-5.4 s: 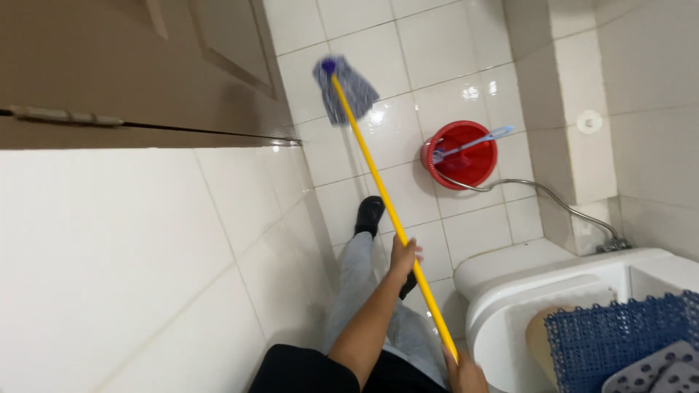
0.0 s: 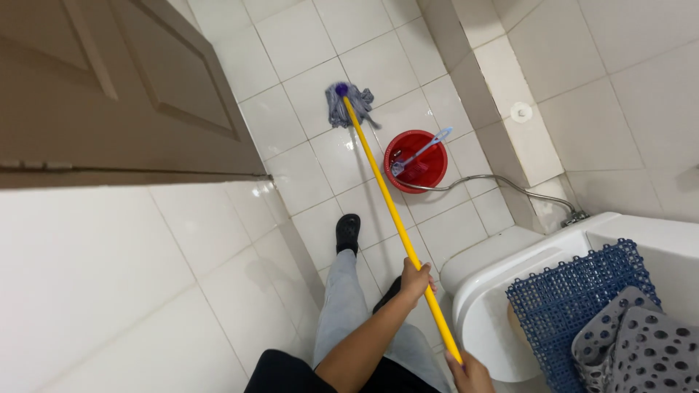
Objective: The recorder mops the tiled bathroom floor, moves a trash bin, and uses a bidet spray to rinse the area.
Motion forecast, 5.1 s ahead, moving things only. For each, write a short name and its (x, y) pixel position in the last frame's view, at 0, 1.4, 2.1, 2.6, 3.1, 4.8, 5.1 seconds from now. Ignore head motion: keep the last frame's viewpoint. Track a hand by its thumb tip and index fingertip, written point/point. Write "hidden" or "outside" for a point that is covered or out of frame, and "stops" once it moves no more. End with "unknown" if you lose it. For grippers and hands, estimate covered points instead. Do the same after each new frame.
yellow-handled string mop: (393, 213) (350, 86) (394, 172) (448, 290) (436, 228) (375, 131) (331, 17)
left hand: (424, 259)/(419, 262) (358, 167)/(366, 179) (405, 182)/(404, 192) (473, 354)/(469, 352) (445, 266)/(426, 260) (399, 145)/(396, 157) (366, 70)/(364, 86)

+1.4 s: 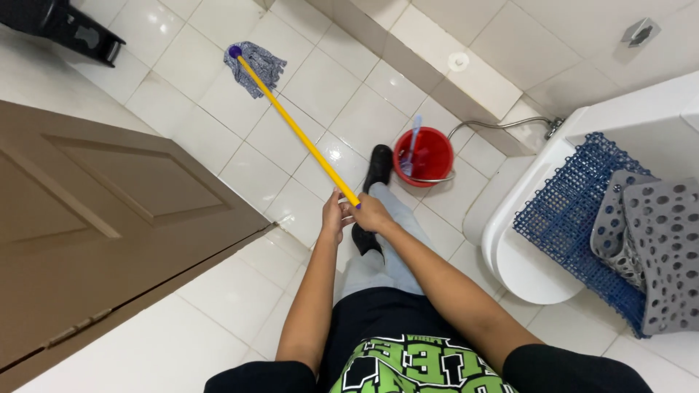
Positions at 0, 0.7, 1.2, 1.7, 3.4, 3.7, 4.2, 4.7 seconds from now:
yellow-handled string mop: (295, 129) (366, 178) (466, 251) (430, 203) (336, 149) (253, 77) (203, 31) (194, 74)
left hand: (335, 189)/(348, 194) (381, 180)/(386, 188) (513, 295)/(509, 295) (452, 232)/(436, 233) (362, 151)/(364, 162) (303, 105)/(309, 117) (234, 26)/(237, 42) (202, 69)/(202, 75)
right hand: (348, 207)/(358, 206) (489, 322)/(492, 315) unknown

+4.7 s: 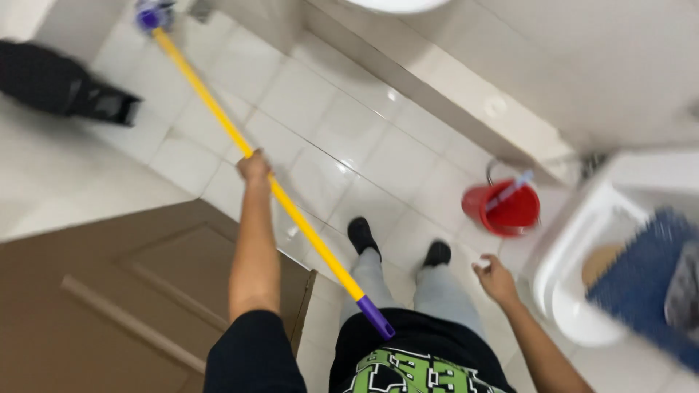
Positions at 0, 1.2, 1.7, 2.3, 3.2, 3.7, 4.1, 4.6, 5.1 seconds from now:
yellow-handled string mop: (251, 156) hidden (364, 228) (382, 259) (353, 272) (355, 272) (362, 267) (354, 263) (365, 257)
chrome bidet sprayer with hose: hidden (493, 203) (518, 187) (509, 192) (450, 132) (374, 119) (385, 85) (404, 67) (405, 72)
right hand: (471, 267)/(481, 260) (490, 201)/(491, 204) (519, 198)/(519, 196) (521, 193)/(517, 198) (464, 132)/(446, 137) (377, 132)/(367, 125) (394, 95)/(382, 95) (414, 78)/(398, 77) (418, 86)/(405, 81)

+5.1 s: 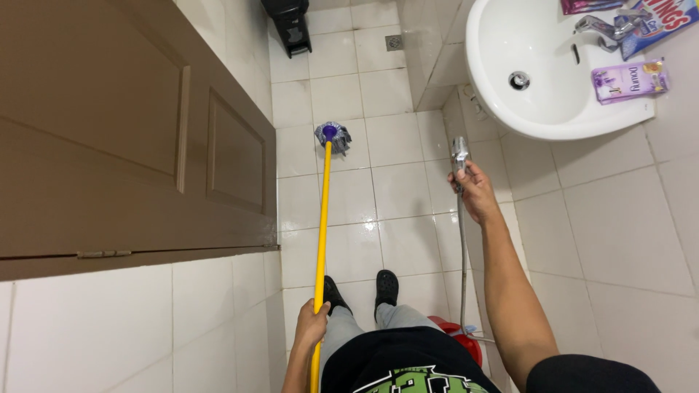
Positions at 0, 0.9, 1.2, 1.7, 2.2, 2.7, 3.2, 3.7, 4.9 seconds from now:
yellow-handled string mop: (322, 246) (336, 255) (332, 258) (331, 256) (337, 258) (337, 262) (337, 260) (338, 242) (342, 234)
chrome bidet sprayer with hose: (460, 158) (452, 177) (452, 180) (447, 181) (429, 177) (416, 170) (410, 162) (410, 157) (433, 158)
left hand: (328, 302)/(326, 311) (338, 313)/(334, 322) (336, 317)/(332, 326) (336, 311)/(332, 319) (341, 309)/(337, 318) (342, 313)/(341, 319) (343, 311)/(342, 317) (345, 299)/(343, 305) (345, 282)/(342, 289)
right hand: (459, 172)/(455, 165) (451, 183)/(445, 181) (452, 188)/(445, 185) (449, 188)/(440, 187) (433, 182)/(423, 183) (422, 175)/(410, 177) (420, 165)/(404, 168) (421, 160)/(404, 163) (441, 165)/(424, 163)

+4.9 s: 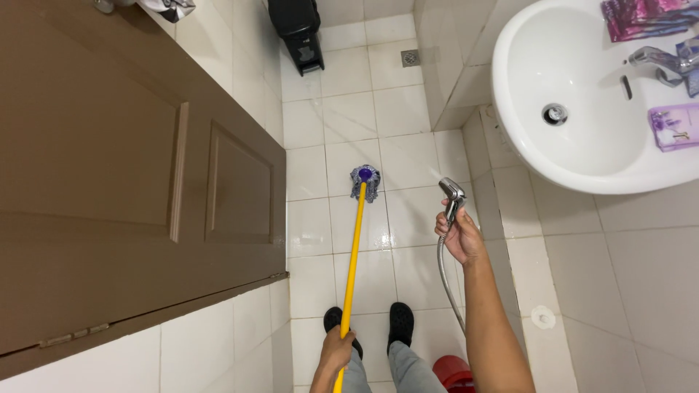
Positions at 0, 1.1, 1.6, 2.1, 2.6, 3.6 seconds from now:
yellow-handled string mop: (352, 273) (349, 277) (349, 279) (349, 282) (343, 292) (325, 359)
chrome bidet sprayer with hose: (453, 198) (449, 231) (489, 250) (497, 242) (482, 256) (420, 312)
left hand: (354, 329)/(351, 336) (343, 329)/(338, 338) (342, 332)/(337, 341) (341, 333)/(335, 342) (336, 347)/(331, 356) outside
right hand: (463, 206)/(444, 202) (445, 249)/(446, 232) (485, 260)/(479, 252) (495, 253)/(487, 245) (487, 265)/(473, 252) (419, 325)/(423, 305)

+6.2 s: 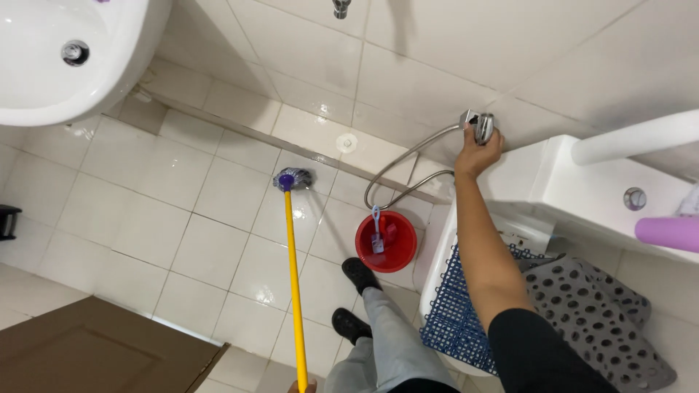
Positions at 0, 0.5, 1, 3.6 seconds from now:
right hand: (464, 121)/(481, 122) (470, 114)/(472, 124) (456, 133)/(484, 138) (371, 363)/(383, 357)

